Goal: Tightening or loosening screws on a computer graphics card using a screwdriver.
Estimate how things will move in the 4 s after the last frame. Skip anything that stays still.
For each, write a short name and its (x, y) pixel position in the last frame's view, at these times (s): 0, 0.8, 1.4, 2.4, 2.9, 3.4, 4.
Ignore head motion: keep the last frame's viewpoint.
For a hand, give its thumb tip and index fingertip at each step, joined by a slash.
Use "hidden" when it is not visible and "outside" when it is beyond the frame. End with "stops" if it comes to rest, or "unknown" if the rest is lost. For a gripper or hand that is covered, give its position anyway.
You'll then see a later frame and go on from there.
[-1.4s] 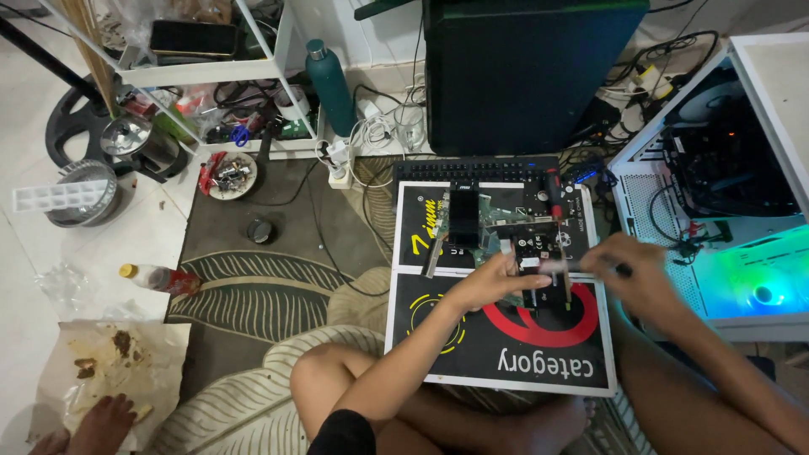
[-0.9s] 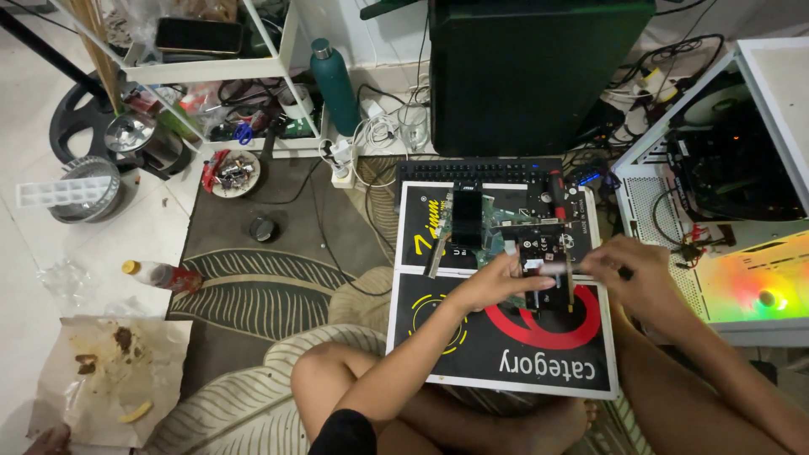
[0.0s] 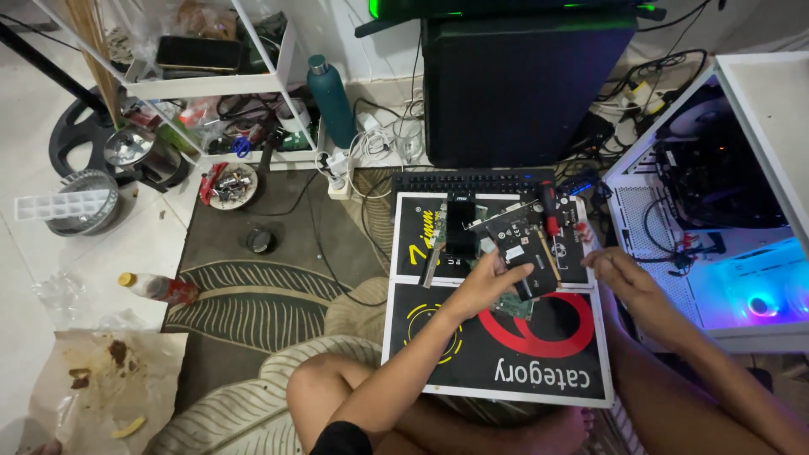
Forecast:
black graphics card: (522, 250) (549, 292) (547, 287) (543, 276) (499, 243) (502, 238) (504, 235)
small cleaning brush: (588, 254) (596, 256) (596, 256) (586, 272) (565, 266) (575, 261) (576, 264)
left hand: (527, 271)/(528, 259) (520, 288)/(554, 283) (514, 282)/(538, 275) (548, 314)/(553, 335) (528, 276)/(544, 274) (526, 274)/(544, 277) (529, 281)/(538, 284)
right hand: (603, 266)/(583, 270) (599, 276)/(582, 292) (580, 302)/(587, 296) (581, 301)/(585, 287) (592, 290)/(581, 271) (608, 285)/(595, 259) (600, 285)/(586, 271)

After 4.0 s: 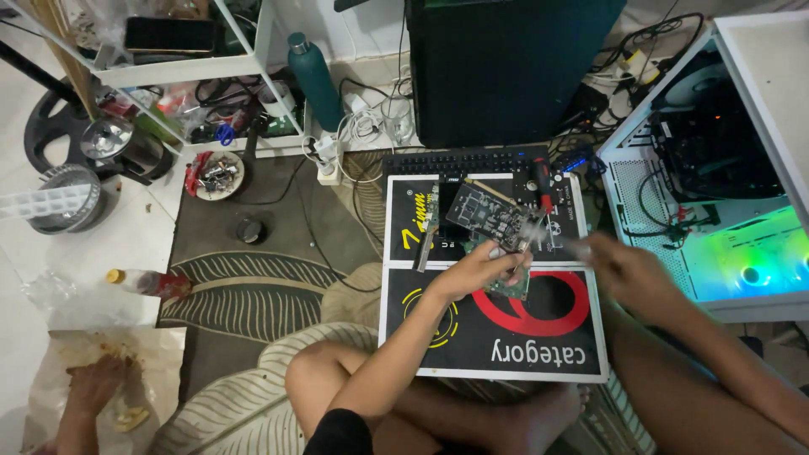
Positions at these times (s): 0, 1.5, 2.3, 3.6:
black graphics card: (492, 217) (531, 245) (541, 261) (523, 239)
small cleaning brush: (565, 243) (564, 235) (576, 250) (580, 232)
left hand: (518, 262)/(527, 265) (527, 288)/(527, 279) (517, 290)/(527, 251) (517, 274)/(525, 244)
right hand: (589, 263)/(576, 249) (597, 253)/(590, 246) (575, 274)/(576, 267) (616, 247)/(605, 246)

